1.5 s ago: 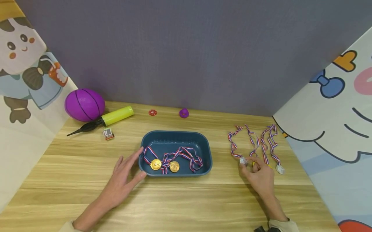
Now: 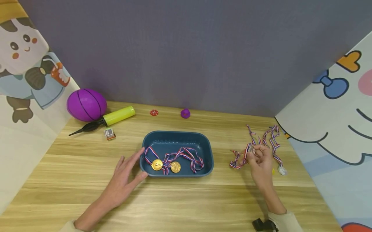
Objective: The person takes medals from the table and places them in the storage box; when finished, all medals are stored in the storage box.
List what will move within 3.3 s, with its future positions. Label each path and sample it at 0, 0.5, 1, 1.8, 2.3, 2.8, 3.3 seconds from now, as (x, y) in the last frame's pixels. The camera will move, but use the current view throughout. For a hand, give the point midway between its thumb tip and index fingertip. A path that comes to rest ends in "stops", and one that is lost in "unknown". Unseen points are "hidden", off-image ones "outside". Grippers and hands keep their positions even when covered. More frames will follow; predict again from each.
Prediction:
silver medal with striped ribbon: (251, 149) (242, 145) (237, 140) (232, 130) (221, 119) (196, 127) (189, 139)
right hand: (255, 150) (245, 147) (240, 142) (234, 132) (224, 121) (198, 128) (190, 140)

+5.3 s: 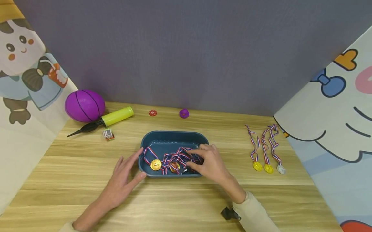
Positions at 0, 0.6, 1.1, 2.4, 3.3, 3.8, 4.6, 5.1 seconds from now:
right hand: (187, 160) (190, 158) (201, 159) (220, 164) (242, 163) (253, 164) (260, 169) (259, 169)

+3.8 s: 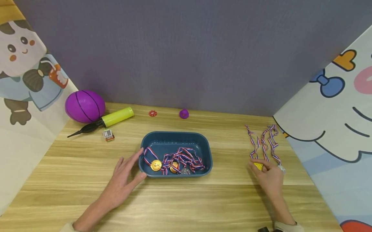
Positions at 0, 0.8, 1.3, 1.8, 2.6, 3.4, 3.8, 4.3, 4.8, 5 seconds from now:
gold medal with striped ribbon: (257, 166) (257, 166) (255, 166) (255, 161) (265, 155) (266, 145) (259, 143) (259, 140) (247, 140) (243, 140)
right hand: (253, 164) (260, 169) (259, 170) (260, 165) (269, 157) (271, 147) (261, 144) (263, 140) (250, 142) (247, 142)

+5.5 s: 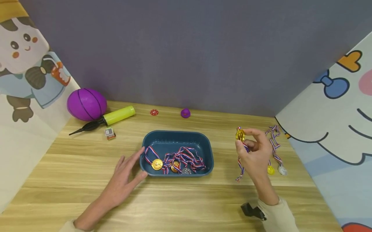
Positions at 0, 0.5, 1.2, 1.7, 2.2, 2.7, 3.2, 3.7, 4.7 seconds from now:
gold medal with striped ribbon: (241, 135) (226, 126) (194, 136) (193, 151) (197, 157) (195, 161) (192, 164) stops
right hand: (243, 136) (227, 126) (194, 137) (193, 153) (197, 159) (197, 163) (201, 160) (221, 158) (248, 160)

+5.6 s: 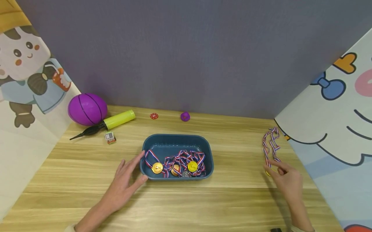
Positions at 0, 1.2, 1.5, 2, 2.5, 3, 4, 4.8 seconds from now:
gold medal with striped ribbon: (269, 172) (265, 169) (264, 169) (262, 168) (265, 161) (263, 156) (248, 151) (237, 137)
right hand: (270, 167) (270, 172) (266, 173) (265, 170) (269, 162) (268, 158) (252, 150) (238, 136)

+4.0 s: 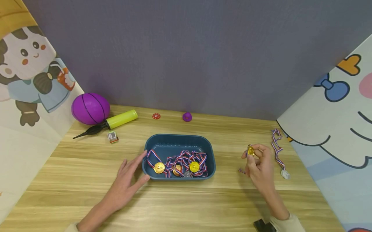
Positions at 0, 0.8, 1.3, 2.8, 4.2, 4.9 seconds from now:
gold medal with striped ribbon: (251, 151) (240, 137) (213, 137) (188, 158) stops
right hand: (254, 151) (241, 136) (214, 138) (188, 160) (224, 155) (251, 159)

